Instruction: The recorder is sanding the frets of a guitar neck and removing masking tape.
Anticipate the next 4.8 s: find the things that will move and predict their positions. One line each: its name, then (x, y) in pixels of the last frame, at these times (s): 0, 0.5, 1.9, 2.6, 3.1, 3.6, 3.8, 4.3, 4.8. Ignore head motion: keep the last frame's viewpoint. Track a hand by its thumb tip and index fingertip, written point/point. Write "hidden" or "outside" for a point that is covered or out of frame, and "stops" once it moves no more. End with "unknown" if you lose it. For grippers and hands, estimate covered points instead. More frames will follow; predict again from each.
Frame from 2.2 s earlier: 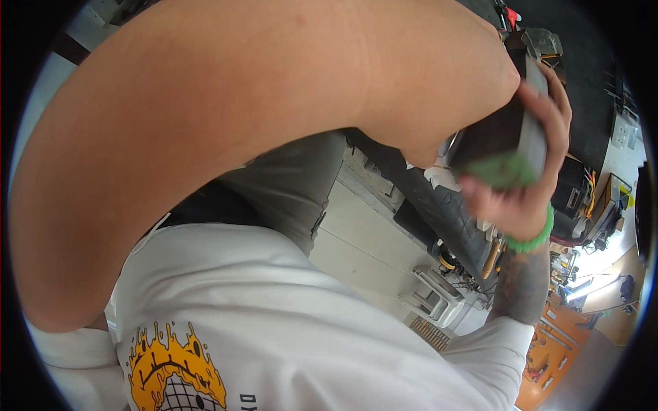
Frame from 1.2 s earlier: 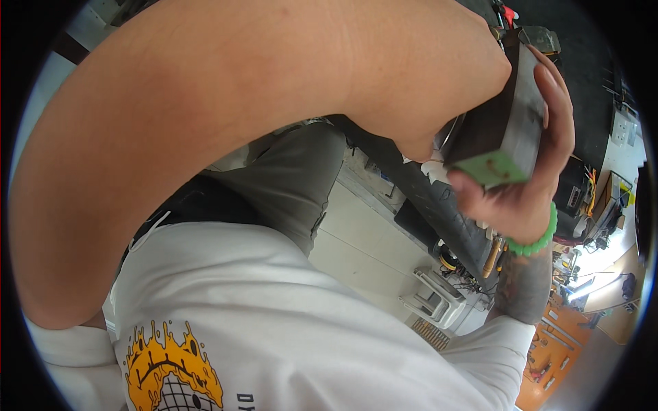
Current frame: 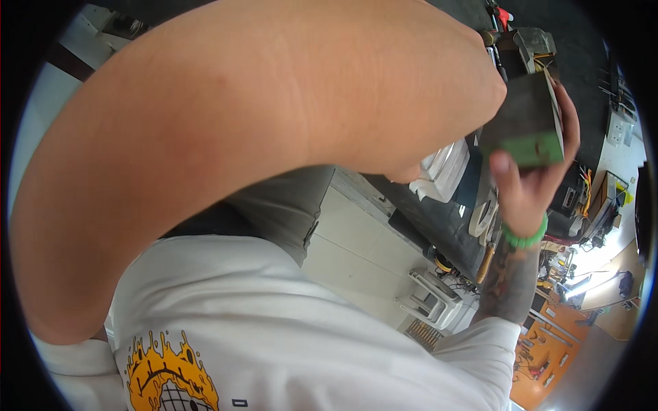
green-ended sanding block marked C: (524, 119) (501, 166) (506, 120) (512, 118) (501, 126) (494, 131) (495, 142) (491, 142) (494, 131)
right hand: (489, 146)/(556, 83) (442, 208)/(539, 102) (445, 158)/(530, 71) (475, 146)/(545, 69) (445, 162)/(545, 80) (443, 174)/(531, 73) (450, 160)/(531, 64) (440, 179)/(527, 73) (435, 176)/(526, 73)

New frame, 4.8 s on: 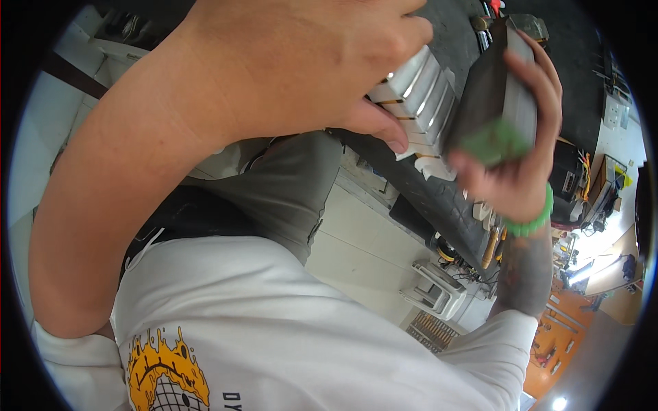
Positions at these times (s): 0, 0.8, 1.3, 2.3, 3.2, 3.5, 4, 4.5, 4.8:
green-ended sanding block marked C: (496, 103) (503, 105) (499, 104) (460, 139) (473, 121) (463, 114) (475, 101) (479, 111) (454, 137)
left hand: (386, 97)/(395, 23) (378, 98)/(414, 19) (397, 122)/(433, 28) (369, 119)/(401, 25) (348, 111)/(409, 29) (342, 112)/(397, 26) (351, 119)/(401, 28) (347, 110)/(399, 25) (349, 105)/(395, 24)
right hand: (441, 151)/(521, 47) (464, 142)/(552, 67) (454, 146)/(534, 67) (413, 153)/(518, 87) (434, 126)/(492, 71) (433, 108)/(491, 51) (426, 147)/(496, 69) (414, 157)/(485, 90) (409, 166)/(447, 101)

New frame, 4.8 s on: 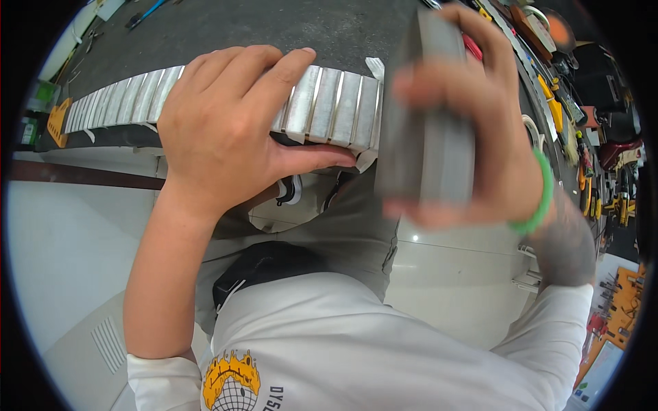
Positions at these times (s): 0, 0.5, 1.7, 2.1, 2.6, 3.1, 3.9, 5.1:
green-ended sanding block marked C: (427, 118) (461, 60) (450, 83) (438, 113) (431, 76) (429, 45) (466, 7) hidden
blue-ended sanding block: hidden (483, 145) (483, 145) (483, 145) (483, 145) (483, 145) (483, 145) (446, 86)
left hand: (329, 140)/(309, 54) (331, 141)/(306, 54) (338, 138)/(313, 49) (331, 133)/(308, 53) (345, 140)/(306, 57) (334, 133)/(313, 53) (339, 142)/(300, 56) (342, 135)/(323, 53)
right hand: (403, 170)/(389, 91) (427, 105)/outside (417, 133)/(415, 25) (400, 138)/(399, 35) (402, 130)/(403, 35) (414, 78)/outside (445, 24)/outside (419, 107)/(435, 1)

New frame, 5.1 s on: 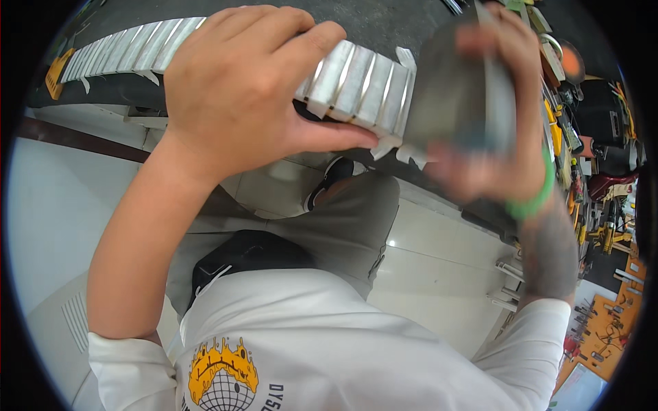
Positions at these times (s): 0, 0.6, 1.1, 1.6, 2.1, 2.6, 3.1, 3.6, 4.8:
blue-ended sanding block: (460, 87) (450, 97) (453, 125) (445, 121) (452, 127) (450, 119) (488, 67) (459, 71) (458, 84)
left hand: (348, 120)/(346, 32) (338, 116)/(343, 29) (354, 122)/(330, 33) (357, 120)/(332, 31) (351, 113)/(351, 30) (345, 114)/(346, 30) (339, 125)/(334, 33) (337, 116)/(332, 36) (338, 129)/(325, 38)
right hand: (432, 102)/(464, 7) (417, 130)/(434, 75) (414, 136)/(476, 40) (421, 175)/(477, 54) (406, 85)/(468, 7) (396, 144)/(434, 52) (441, 73)/outside (419, 122)/(461, 17) (413, 163)/(447, 35)

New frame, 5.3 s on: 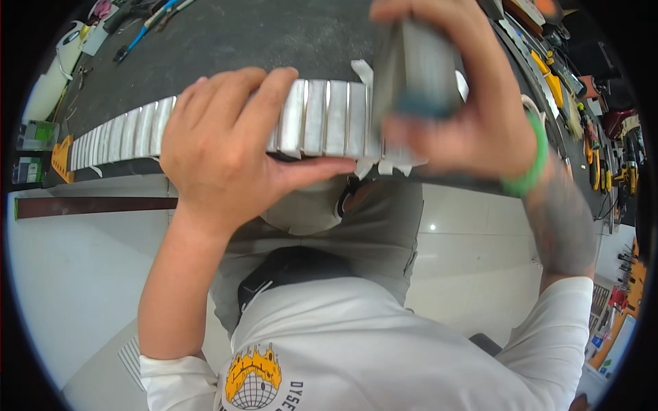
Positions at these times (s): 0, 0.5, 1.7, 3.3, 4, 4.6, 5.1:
blue-ended sanding block: (416, 70) (442, 21) (415, 58) (512, 67) stops
left hand: (329, 147)/(288, 72) (329, 149)/(287, 73) (335, 150)/(297, 74) (393, 92)/(387, 74) (390, 80)/(376, 68) (381, 74)/(377, 72) (365, 71)/(402, 46)
right hand: (389, 135)/(389, 23) (443, 22)/outside (397, 87)/outside (382, 187)/(388, 171) (380, 193)/(384, 184) (401, 212)/(404, 195) (393, 84)/(391, 65)

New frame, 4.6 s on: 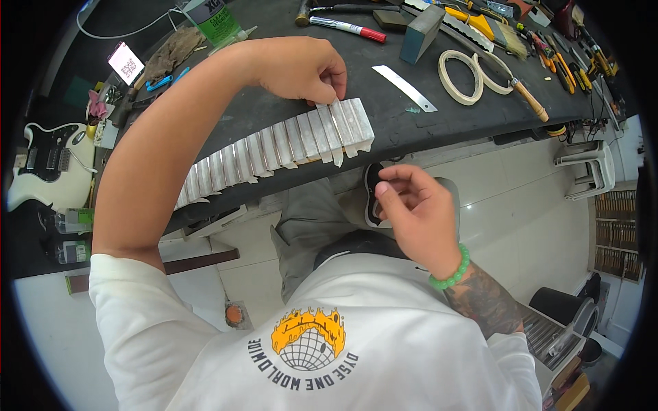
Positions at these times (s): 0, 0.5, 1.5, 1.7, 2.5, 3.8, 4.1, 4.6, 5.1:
narrow strip of masking tape: (343, 127) (342, 123) (346, 125) (341, 125) (346, 166) (343, 128) stops
left hand: (328, 95)/(328, 94) (318, 98)/(336, 68) (338, 99)/(343, 67) (339, 98)/(346, 56) (322, 171)/(351, 131) (344, 93)/(320, 58) (338, 89)/(317, 61) (345, 90)/(320, 64) (341, 88)/(320, 57)
right hand: (382, 180)/(382, 169) (338, 98)/(335, 85) (346, 88)/(345, 87) (360, 113)/(359, 94) (354, 163)/(350, 152) (355, 151)/(383, 149) stops

